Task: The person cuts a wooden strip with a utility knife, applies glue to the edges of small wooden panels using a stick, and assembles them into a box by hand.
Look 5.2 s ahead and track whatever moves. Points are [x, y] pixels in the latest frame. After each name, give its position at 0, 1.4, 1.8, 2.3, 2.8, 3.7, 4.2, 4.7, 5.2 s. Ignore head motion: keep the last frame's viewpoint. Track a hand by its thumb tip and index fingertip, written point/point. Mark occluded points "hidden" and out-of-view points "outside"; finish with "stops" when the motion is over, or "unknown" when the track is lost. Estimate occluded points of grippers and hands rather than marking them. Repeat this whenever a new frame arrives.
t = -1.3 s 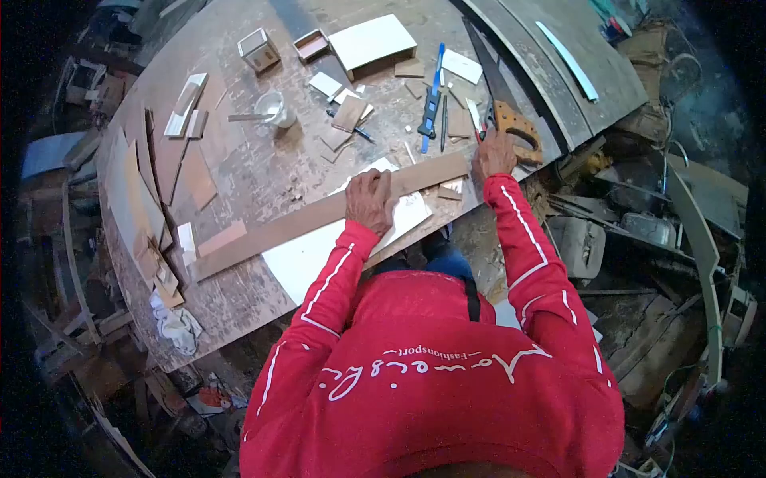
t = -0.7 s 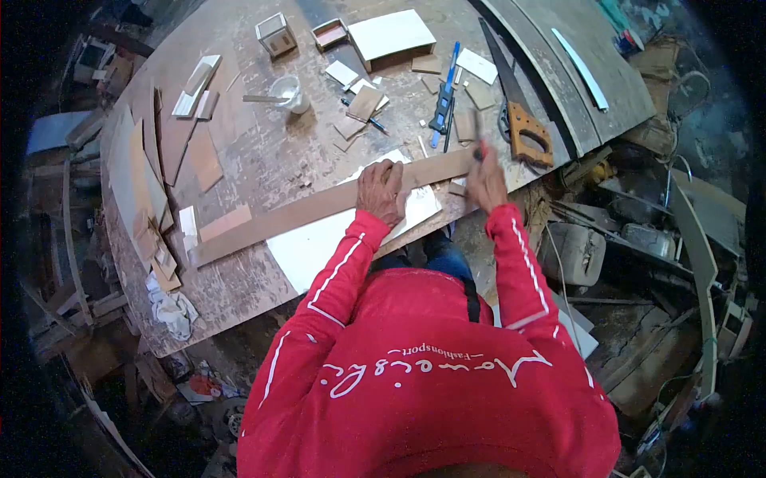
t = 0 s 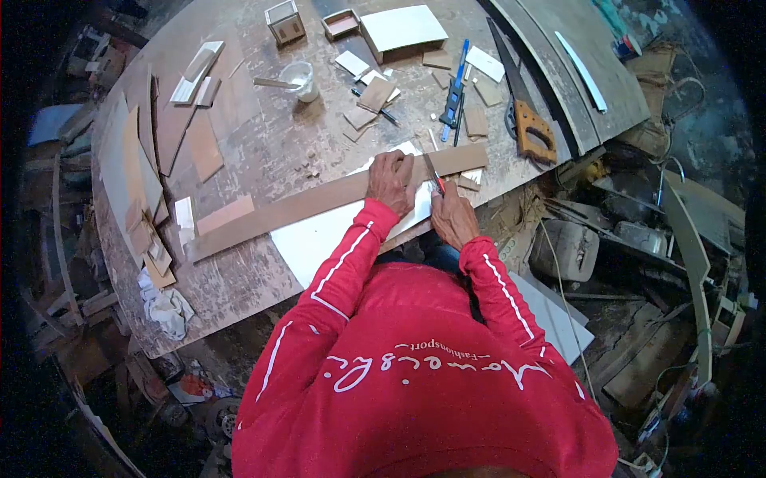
red utility knife: [439, 183] [445, 205] [441, 188] [448, 185] [436, 182] [439, 176] stops
left hand: [414, 184]/[411, 158] [414, 186]/[412, 159] [415, 185]/[412, 159] [416, 183]/[412, 157] [435, 197]/[438, 181] [439, 195]/[443, 181] [441, 195]/[444, 177] [438, 192]/[443, 176] [438, 201]/[445, 185]
right hand: [435, 195]/[446, 195] [438, 223]/[451, 220] [436, 198]/[447, 202] [436, 194]/[437, 197] [444, 176]/[434, 181] [437, 189]/[449, 184] [435, 190]/[450, 186] [439, 189]/[452, 186] [438, 190]/[449, 192]

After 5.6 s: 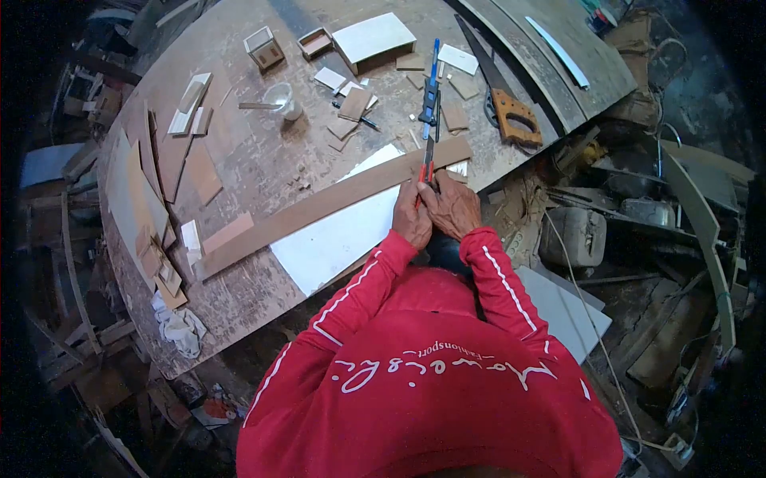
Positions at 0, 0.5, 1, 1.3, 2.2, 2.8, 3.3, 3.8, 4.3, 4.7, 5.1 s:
red utility knife: [425, 174] [431, 175] [433, 179] [435, 173] [418, 173] [420, 177] [439, 150] [457, 148] [467, 157] [514, 144] [469, 166]
short brown rectangular wooden panel: hidden hidden hidden hidden hidden [444, 158] [437, 156] [422, 157] [422, 181] [425, 185] [438, 178]
left hand: [422, 195]/[431, 178] [426, 198]/[429, 185] [433, 209]/[431, 188] [402, 186]/[391, 163] [400, 185]/[389, 159] [399, 183]/[389, 159] [401, 182]/[384, 156] [417, 140]/[420, 136] [430, 143]/[433, 145] [436, 153]/[439, 156] [437, 157]/[448, 148]
right hand: [423, 185]/[436, 182] [431, 197]/[429, 185] [440, 175]/[439, 182] [432, 176]/[438, 177] [416, 184]/[424, 181] [417, 196]/[425, 190] [445, 166]/[441, 141] [437, 157]/[440, 149] [459, 161]/[477, 163] [508, 138]/[510, 142] [460, 172]/[472, 160]

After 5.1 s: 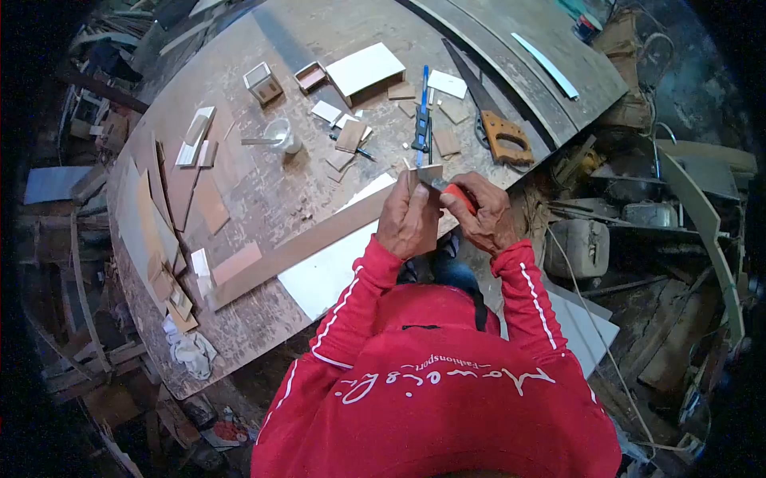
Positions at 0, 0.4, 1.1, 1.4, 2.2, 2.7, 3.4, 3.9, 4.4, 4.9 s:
red utility knife: [452, 192] [454, 183] [450, 183] [480, 177] [463, 182] [508, 171] [493, 186] [508, 185] [494, 198] [491, 204]
short brown rectangular wooden panel: [425, 206] [422, 210] [425, 207] [425, 204] [434, 198] [426, 195] [426, 170] [450, 203] [434, 190] [448, 197]
left hand: [423, 186]/[434, 176] [423, 188]/[433, 181] [424, 182]/[434, 177] [426, 177]/[436, 175] [433, 174]/[442, 171] [425, 173]/[432, 166] [393, 173]/[384, 162] [458, 213]/[464, 201] [435, 199]/[431, 169] [442, 208]/[436, 173]
right hand: [444, 198]/[456, 186] [448, 189]/[458, 181] [448, 187]/[460, 181] [477, 178]/[481, 173] [459, 186]/[464, 180] [503, 164]/[503, 175] [462, 187]/[463, 183] [471, 189]/[476, 174] [469, 198]/[470, 196] [464, 203]/[466, 200]

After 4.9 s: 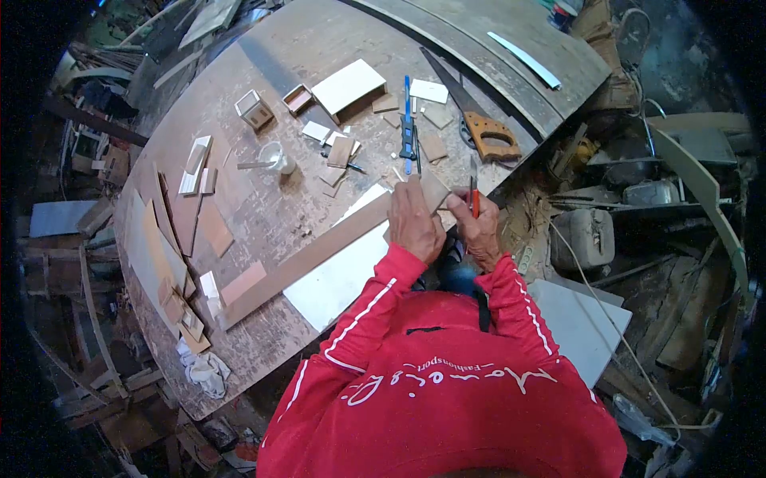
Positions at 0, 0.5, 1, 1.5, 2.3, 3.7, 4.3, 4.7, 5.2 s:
red utility knife: [474, 200] [487, 195] [468, 201] [453, 208] [464, 206] [483, 181] [479, 183] [470, 177] [460, 183]
short brown rectangular wooden panel: [431, 197] [446, 210] [439, 209] [436, 219] [439, 225] [432, 203] [437, 194] [426, 204] [424, 197]
left hand: [427, 209]/[417, 176] [459, 215]/[454, 200] [449, 204]/[450, 203] [445, 205]/[453, 213] [436, 197]/[455, 201] [432, 192]/[445, 188] [447, 201]/[438, 174] [431, 184]/[437, 176] [429, 186]/[434, 180]
right hand: [447, 201]/[449, 199] [458, 203]/[460, 195] [472, 200]/[459, 215] [452, 213]/[458, 214] [457, 208]/[465, 211] [478, 177]/[481, 189] [451, 188]/[452, 185] [467, 175]/[461, 189] [452, 179]/[462, 185]

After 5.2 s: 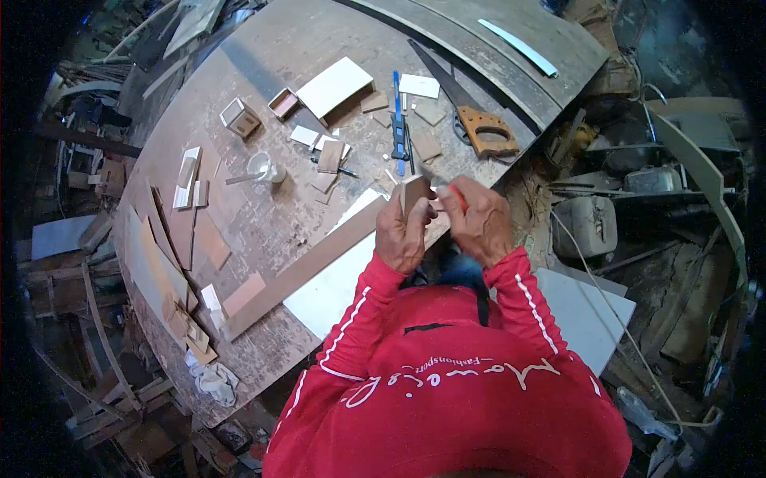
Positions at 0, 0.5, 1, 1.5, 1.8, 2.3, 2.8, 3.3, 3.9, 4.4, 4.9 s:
red utility knife: [454, 194] [464, 184] [480, 206] [481, 205] [468, 208] [460, 218] [452, 212] [460, 210] [466, 204] [464, 201] [456, 197]
short brown rectangular wooden panel: [415, 209] [409, 217] [408, 203] [437, 241] [438, 237] [435, 231] [431, 221] [431, 230] [433, 233] [419, 227] [417, 226]
left hand: [421, 198]/[425, 191] [404, 188]/[416, 178] [375, 193]/[377, 180] [449, 232]/[457, 224] [450, 222]/[455, 215] [440, 221]/[445, 208] [437, 214]/[441, 205] [437, 212]/[447, 207] [432, 208]/[444, 210] [413, 198]/[432, 201] [413, 200]/[430, 200]
right hand: [445, 190]/[455, 194] [464, 182]/[462, 195] [446, 211]/[447, 212] [454, 210]/[455, 208] [467, 213]/[475, 218] [455, 220]/[464, 222] [453, 217]/[460, 220] [452, 213]/[463, 215] [464, 197]/[475, 199] [454, 203]/[466, 204] [450, 197]/[460, 200]

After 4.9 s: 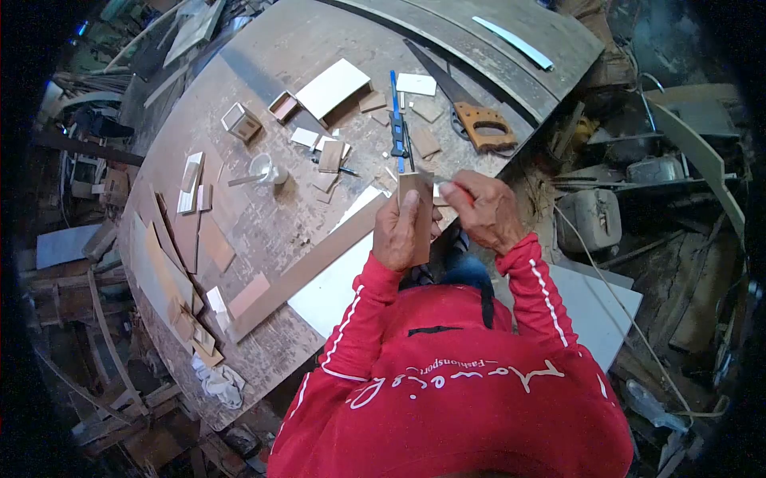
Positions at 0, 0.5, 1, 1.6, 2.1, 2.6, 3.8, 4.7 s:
red utility knife: [452, 188] [442, 186] [418, 199] [473, 174] [453, 177] [436, 174] [435, 153] [444, 170]
short brown rectangular wooden panel: [415, 217] [405, 209] [402, 204] [380, 210] [398, 210] [392, 208] [407, 185] [364, 205]
left hand: [410, 192]/[428, 192] [406, 200]/[414, 203] [398, 195]/[409, 200] [375, 197]/[391, 196] [392, 200]/[406, 195] [389, 196]/[391, 178] [382, 157]/[373, 143] [340, 164]/[350, 165]
right hand: [446, 188]/[457, 190] [437, 187]/[450, 196] [413, 202]/[428, 203] [473, 181]/[482, 187] [447, 178]/[455, 181] [438, 178]/[440, 174] [439, 164]/[439, 154] [395, 161]/[397, 167]

